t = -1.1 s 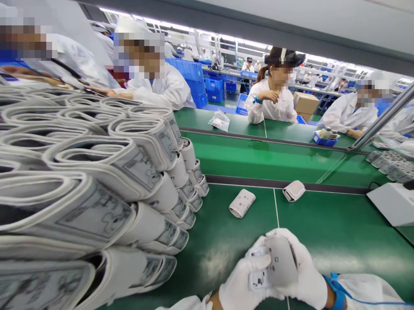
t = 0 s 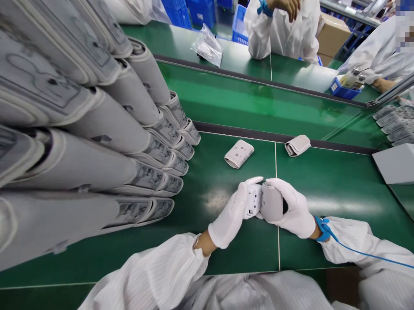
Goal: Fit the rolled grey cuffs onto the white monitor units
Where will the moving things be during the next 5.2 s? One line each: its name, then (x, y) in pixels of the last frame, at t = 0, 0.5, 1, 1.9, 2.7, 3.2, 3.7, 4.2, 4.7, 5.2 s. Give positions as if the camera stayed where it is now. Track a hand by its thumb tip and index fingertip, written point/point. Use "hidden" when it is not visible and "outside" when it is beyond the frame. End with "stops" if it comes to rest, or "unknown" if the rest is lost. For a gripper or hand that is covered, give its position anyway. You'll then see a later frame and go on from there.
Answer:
white monitor unit: (253, 201) (254, 199) (260, 204) hidden (246, 188) (256, 192) (259, 191) (259, 188) (264, 186) (262, 197)
rolled grey cuff: (272, 203) (269, 204) (273, 205) (270, 201) (247, 205) (256, 212) (257, 212) (257, 207) (261, 205) (262, 216)
left hand: (244, 179)/(262, 178) (266, 202)/(256, 177) (258, 216)/(247, 176) unknown
right hand: (259, 214)/(267, 183) (264, 209)/(263, 187) (262, 215)/(272, 183) (256, 219)/(262, 177) (263, 202)/(259, 182) (267, 207)/(259, 196) (277, 204)/(263, 196) (278, 202)/(265, 200) (277, 199)/(267, 197) (255, 217)/(255, 200)

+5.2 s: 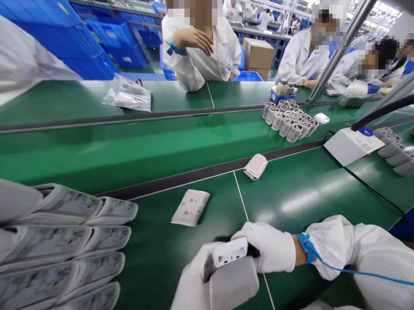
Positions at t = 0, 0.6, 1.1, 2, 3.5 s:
white monitor unit: (230, 253) (229, 243) (212, 211) (169, 107) (169, 107)
rolled grey cuff: (234, 283) (234, 273) (227, 221) (171, 120) (171, 120)
rolled grey cuff: (191, 208) (191, 208) (191, 208) (217, 208) (238, 216)
bunch of rolled grey cuffs: (290, 121) (290, 121) (290, 121) (290, 121) (245, 119)
left hand: (233, 261)/(229, 257) (232, 248)/(230, 242) (204, 240)/(201, 218) (206, 228)/(213, 203) (226, 122)/(220, 118)
right hand: (238, 271)/(232, 249) (239, 252)/(229, 238) (222, 255)/(215, 191) (226, 84)/(232, 84) (251, 118)/(247, 113)

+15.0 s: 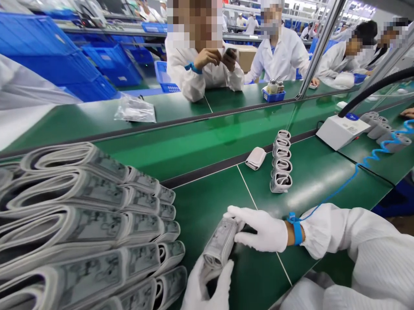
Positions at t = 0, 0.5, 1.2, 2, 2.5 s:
rolled grey cuff: (221, 242) (234, 181) stops
row of rolled grey cuffs: (281, 162) (281, 162) (308, 165) (284, 226) (261, 232)
right hand: (236, 238)/(225, 209) (274, 169)/(279, 147) (306, 166)/(313, 161) (292, 198)/(284, 202) (272, 201)/(274, 193)

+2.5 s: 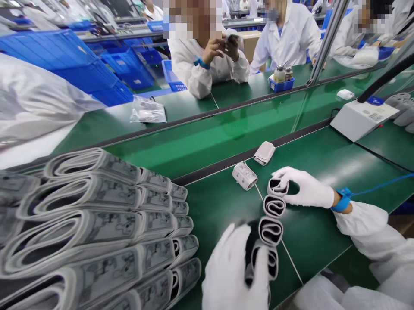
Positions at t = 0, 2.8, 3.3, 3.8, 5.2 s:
row of rolled grey cuffs: (270, 230) hidden hidden (263, 251) (268, 243)
rolled grey cuff: hidden (304, 136) (304, 136) (304, 136) (277, 158)
rolled grey cuff: hidden (316, 117) (318, 103) hidden (302, 139)
right hand: (281, 198)/(283, 190) (324, 112)/(321, 109) (318, 113)/(318, 107) (310, 171)/(296, 153) (277, 175)/(276, 169)

